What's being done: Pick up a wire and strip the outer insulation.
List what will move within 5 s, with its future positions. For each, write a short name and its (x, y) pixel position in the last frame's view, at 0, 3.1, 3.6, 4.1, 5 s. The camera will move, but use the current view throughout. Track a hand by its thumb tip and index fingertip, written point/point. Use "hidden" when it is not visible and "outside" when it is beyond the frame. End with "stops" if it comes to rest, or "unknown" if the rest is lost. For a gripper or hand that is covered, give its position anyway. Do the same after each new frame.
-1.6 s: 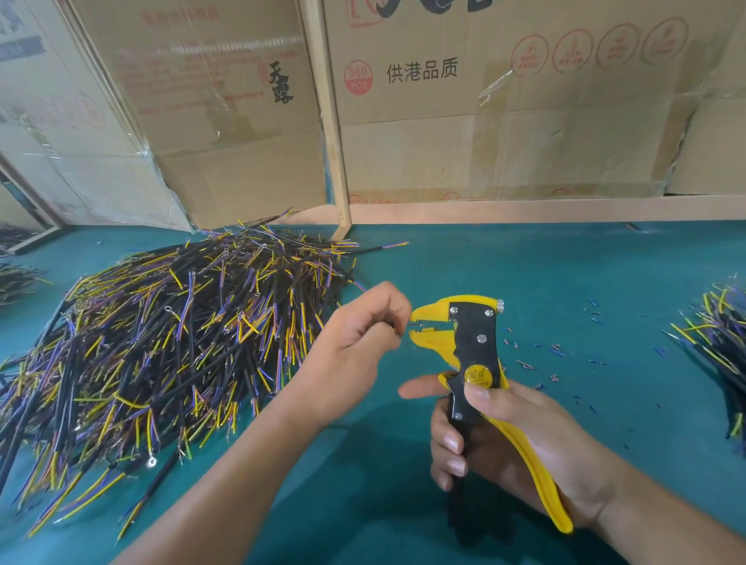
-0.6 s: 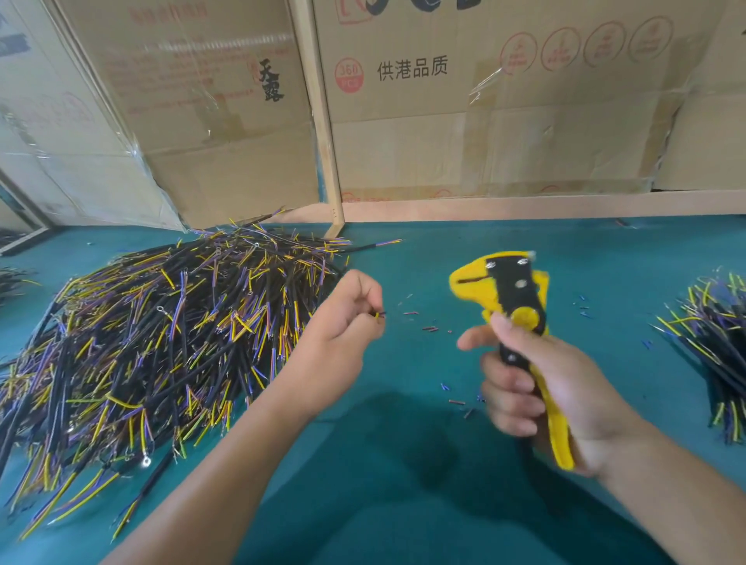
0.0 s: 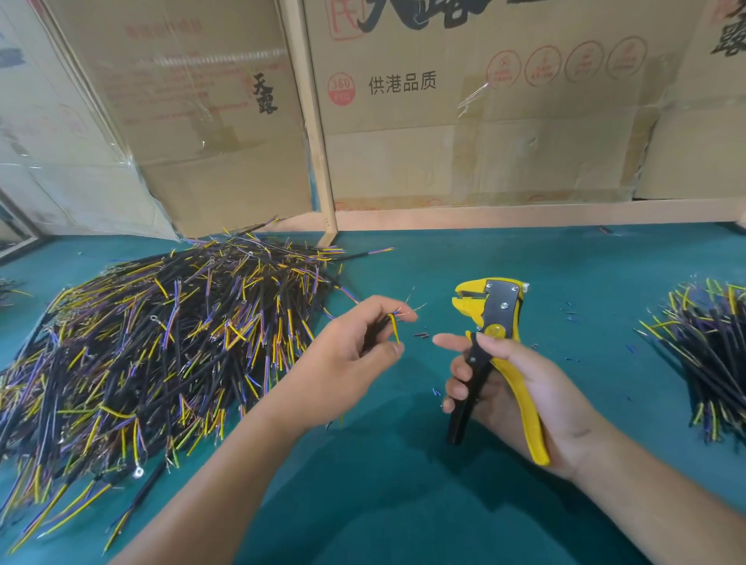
yellow and black wire stripper: (494, 333) hidden (468, 349) stops
black cable with coloured cores: (378, 327) hidden (643, 335) stops

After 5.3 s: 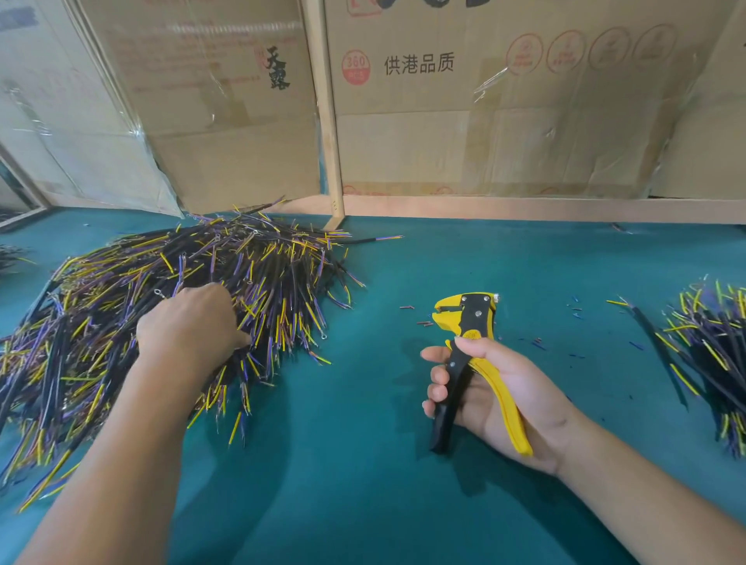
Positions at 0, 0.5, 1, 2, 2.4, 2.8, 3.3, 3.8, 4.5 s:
yellow and black wire stripper: (471, 338) (471, 337) (470, 338) (472, 335) (508, 324) (518, 322) (510, 323) (507, 324) (503, 324)
black cable with coloured cores: hidden (306, 292) (348, 325) (397, 379) (378, 386) (396, 361) (411, 318) (404, 309) (409, 316)
left hand: (246, 333)/(216, 329) (309, 245)/(293, 273) (343, 267)/(324, 294) (385, 376)/(413, 363) (387, 405)/(398, 395) (400, 359)/(395, 360) (418, 325)/(425, 303) (407, 311)/(418, 292) (408, 314)/(422, 312)
right hand: (447, 343)/(415, 361) (450, 341)/(417, 358) (450, 341)/(416, 360) (452, 344)/(418, 357) (488, 316)/(456, 319) (498, 313)/(463, 315) (489, 316)/(456, 320) (487, 319)/(452, 323) (483, 321)/(450, 324)

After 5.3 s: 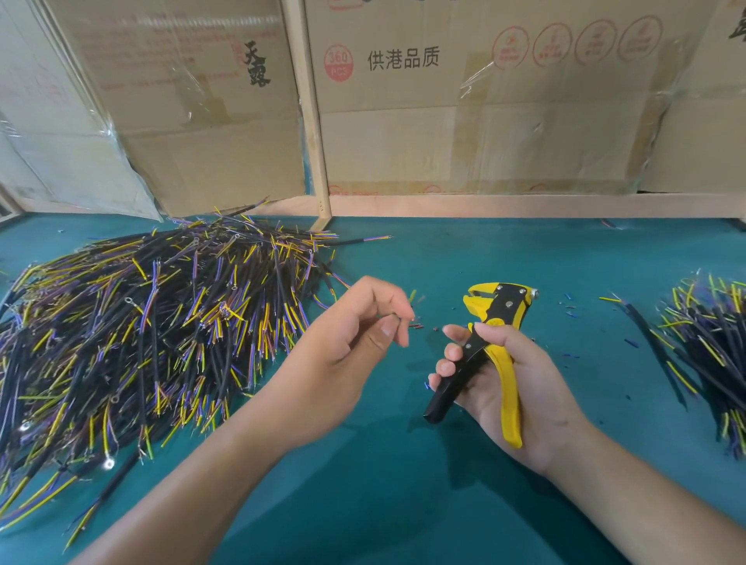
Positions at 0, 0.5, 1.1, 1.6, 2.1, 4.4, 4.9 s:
yellow and black wire stripper: (494, 327) (459, 347) (446, 364) (444, 372) (443, 379) (451, 377) (468, 364)
black cable with coloured cores: (402, 320) (364, 296) (351, 303) (367, 311) (367, 322) (379, 319) (387, 309)
left hand: (394, 318)/(415, 322) (367, 298)/(369, 311) (358, 303)/(357, 313) (372, 304)/(368, 323) (370, 320)/(360, 327) (374, 320)/(370, 330) (383, 306)/(383, 326)
right hand: (472, 325)/(438, 329) (432, 365)/(400, 369) (421, 390)/(384, 393) (420, 399)/(379, 400) (417, 404)/(378, 407) (414, 414)/(376, 421) (432, 385)/(392, 401)

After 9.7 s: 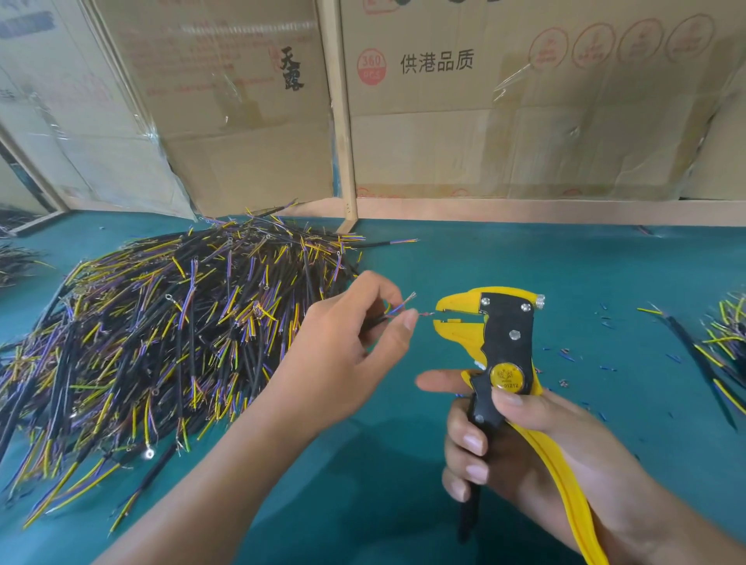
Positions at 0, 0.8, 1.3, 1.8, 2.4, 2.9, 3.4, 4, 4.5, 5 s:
black cable with coloured cores: hidden hidden hidden hidden (390, 354) (371, 352) hidden hidden hidden hidden

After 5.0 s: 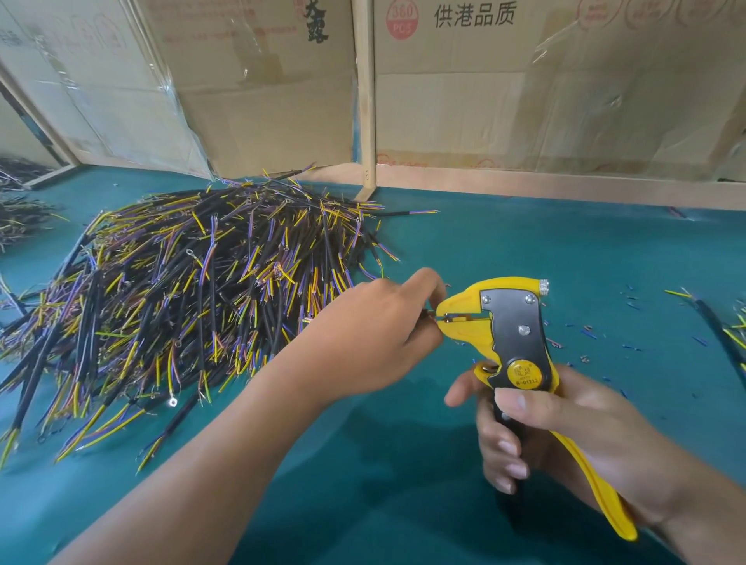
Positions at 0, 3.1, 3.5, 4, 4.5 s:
black cable with coloured cores: hidden (407, 298) (536, 239) hidden hidden

